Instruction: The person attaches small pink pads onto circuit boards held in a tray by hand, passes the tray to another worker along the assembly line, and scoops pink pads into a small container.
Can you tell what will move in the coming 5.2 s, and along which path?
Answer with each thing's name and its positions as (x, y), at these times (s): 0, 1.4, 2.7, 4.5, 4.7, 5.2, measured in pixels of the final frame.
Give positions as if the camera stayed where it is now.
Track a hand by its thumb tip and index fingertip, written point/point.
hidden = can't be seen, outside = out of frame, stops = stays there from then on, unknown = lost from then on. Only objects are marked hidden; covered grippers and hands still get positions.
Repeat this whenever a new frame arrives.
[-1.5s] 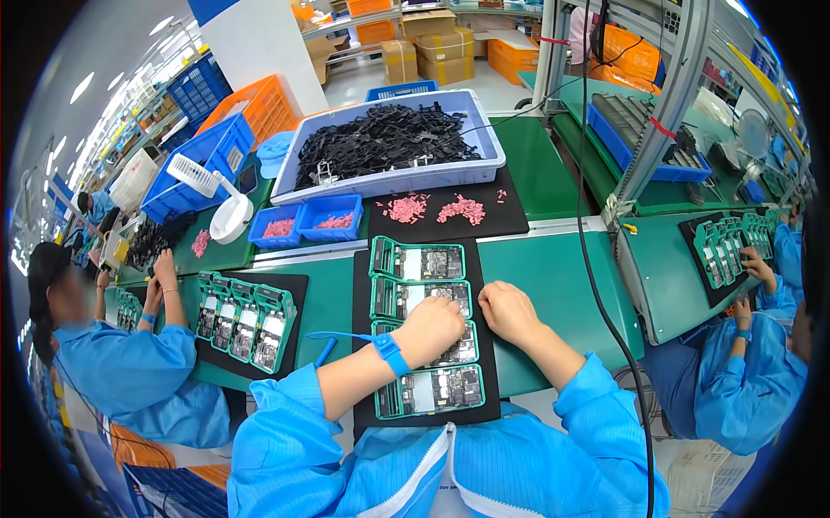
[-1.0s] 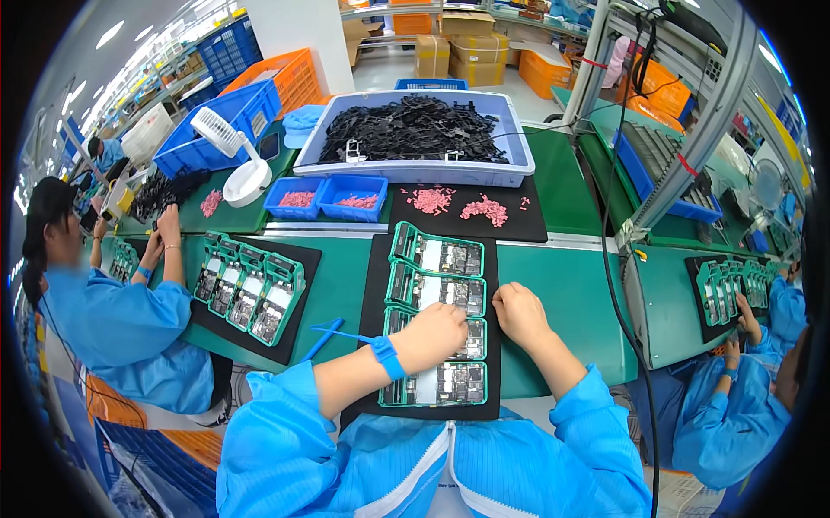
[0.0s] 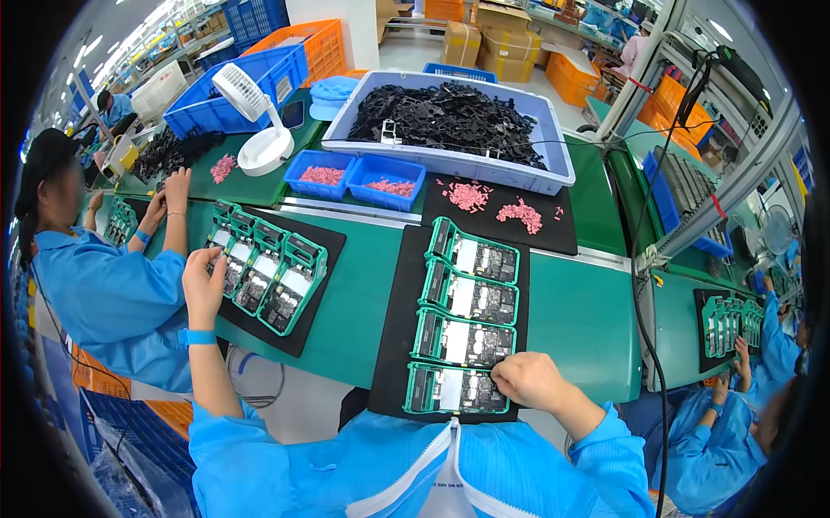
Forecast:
black tray with four green circuit board housings: (460, 322) (455, 324) (647, 334) stops
black tray with four green circuit board housings: (267, 271) (258, 274) (367, 310) (458, 328) stops
left hand: (220, 260)/(217, 252) (224, 233)/(205, 233) (284, 362)/(279, 351) (336, 388)/(334, 374) (417, 270)/(417, 266) (465, 213)/(459, 210)
right hand: (498, 379)/(500, 377) (520, 265)/(519, 270) (641, 346)/(654, 334) unknown

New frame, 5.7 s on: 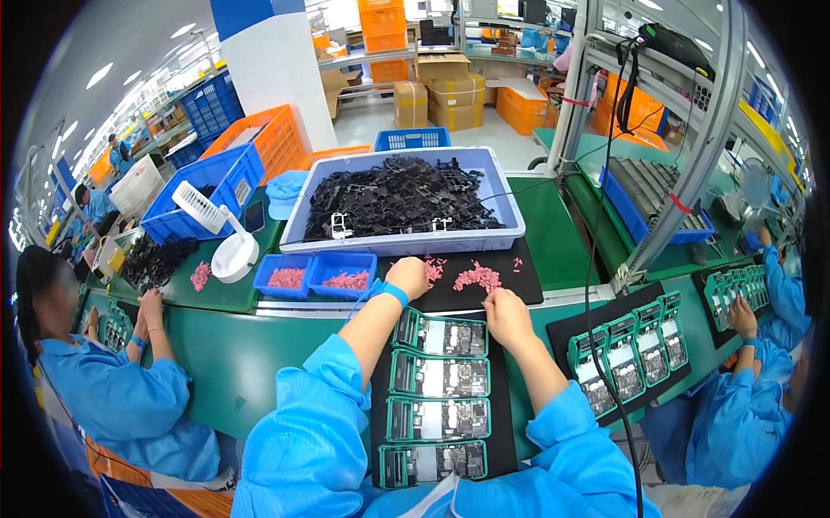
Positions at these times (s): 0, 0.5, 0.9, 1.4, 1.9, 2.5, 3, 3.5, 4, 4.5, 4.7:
left hand: (426, 280)/(418, 279) (428, 288)/(421, 283) (460, 344)/(456, 340) (456, 343)/(457, 341) (454, 348)/(466, 347) (456, 349)/(467, 346) (456, 321)/(463, 315) (451, 287)/(450, 283) stops
right hand: (486, 304)/(490, 303) (495, 346)/(498, 345) (497, 345)/(499, 344) (497, 344)/(499, 344) (479, 377)/(482, 375) (474, 382)/(476, 381) (488, 382)/(468, 373) unknown

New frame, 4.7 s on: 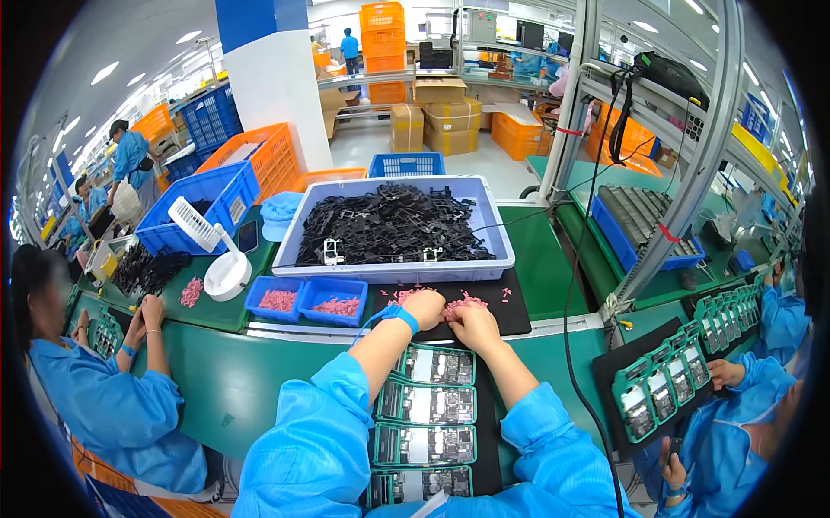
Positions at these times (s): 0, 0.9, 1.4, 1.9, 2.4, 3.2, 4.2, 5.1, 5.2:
left hand: (440, 319)/(436, 314) (429, 317)/(428, 318) (448, 348)/(449, 347) (453, 357)/(451, 356) (450, 364)/(449, 363) (443, 365)/(454, 353) (434, 326)/(437, 322) (445, 316)/(443, 312) (444, 316)/(442, 313)
right hand: (451, 322)/(454, 320) (449, 317)/(447, 313) (474, 319)/(477, 319) (462, 319)/(464, 318) (446, 320)/(447, 318) (477, 380)/(480, 378) (475, 377)/(471, 372) (493, 324)/(496, 322) (494, 324)/(496, 323)

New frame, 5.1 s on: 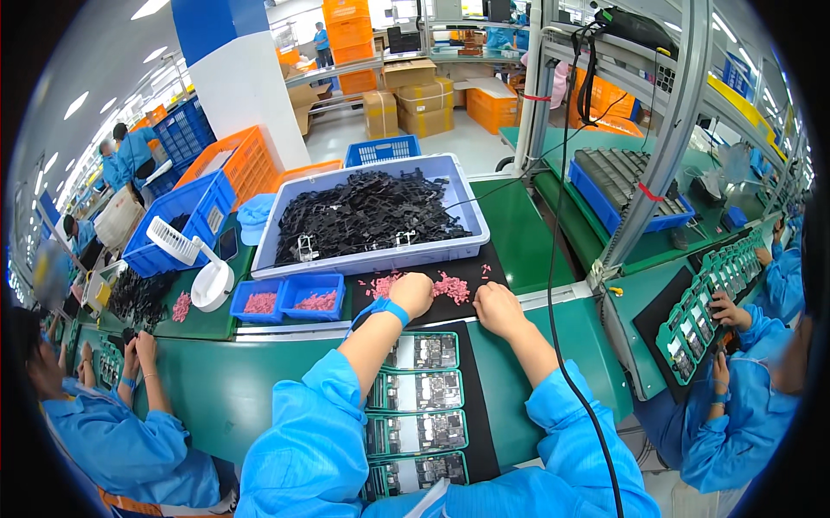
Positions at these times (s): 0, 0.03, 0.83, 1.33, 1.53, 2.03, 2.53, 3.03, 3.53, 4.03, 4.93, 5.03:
left hand: (429, 298)/(427, 295) (428, 299)/(426, 296) (423, 303)/(422, 302) (434, 330)/(433, 328) (436, 385)/(434, 381) (440, 409)/(436, 407) (441, 422)/(439, 420) (363, 349)/(364, 345) (355, 354)/(355, 351) (356, 357)/(356, 354) (348, 357)/(346, 351) (345, 354)/(341, 347)
right hand: (478, 302)/(481, 300) (479, 302)/(481, 300) (481, 329)/(483, 328) (475, 359)/(476, 358) (474, 359)/(475, 358) (476, 366)/(477, 365) (483, 382)/(485, 381) (450, 450)/(452, 446) (455, 462)/(455, 457) (469, 442)/(454, 440) (469, 334)/(480, 316) (461, 326)/(475, 315)

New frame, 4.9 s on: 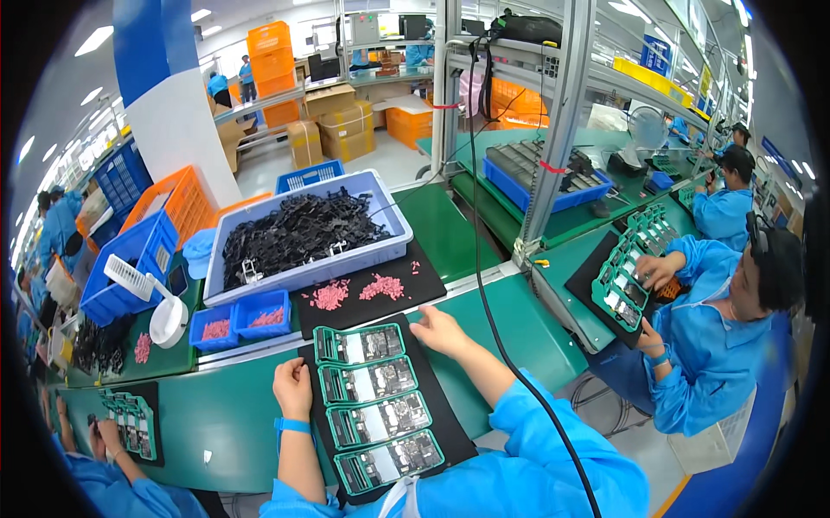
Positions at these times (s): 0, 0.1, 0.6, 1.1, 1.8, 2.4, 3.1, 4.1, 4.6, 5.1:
black tray with four green circuit board housings: (377, 404) (380, 402) (387, 401) (500, 345) (524, 327) stops
right hand: (412, 326)/(419, 309) (403, 321)/(415, 311) (422, 320)/(422, 316) (588, 330)/(585, 326) (513, 341)/(514, 331) (343, 367)/(354, 369) (348, 373)/(352, 366) stops

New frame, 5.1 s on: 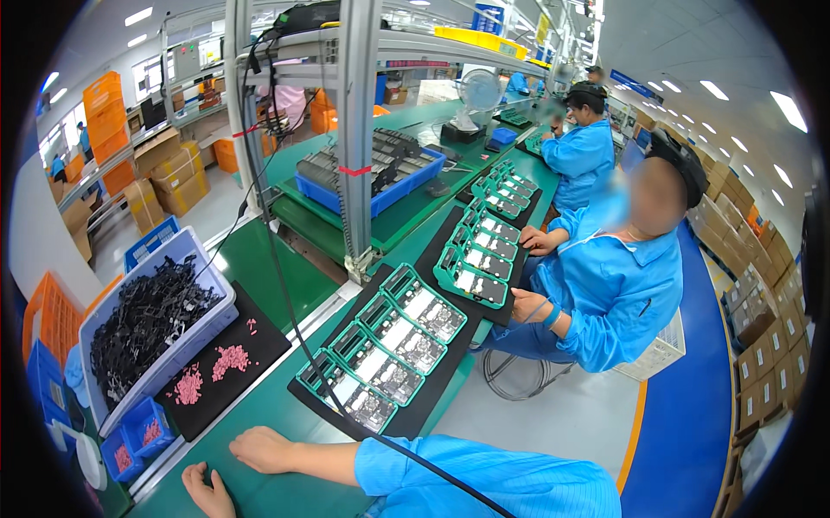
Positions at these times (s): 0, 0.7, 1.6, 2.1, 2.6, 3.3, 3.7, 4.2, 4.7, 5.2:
left hand: (212, 472)/(203, 464) outside/(241, 509) (253, 354)/(252, 356) (242, 359)/(238, 360) (244, 464)/(240, 464) (245, 461)/(242, 463) (248, 461)/(244, 463) (250, 463)/(245, 464) (248, 456)/(246, 457) (251, 455)/(253, 455)
right hand: (243, 456)/(245, 450) (254, 390)/(249, 382) (276, 346)/(279, 346) (259, 365)/(260, 362) (253, 426)/(253, 423) (256, 421)/(256, 416) (238, 425)/(236, 421) (231, 424)/(232, 421) (234, 416)/(234, 414) (243, 413)/(245, 411)

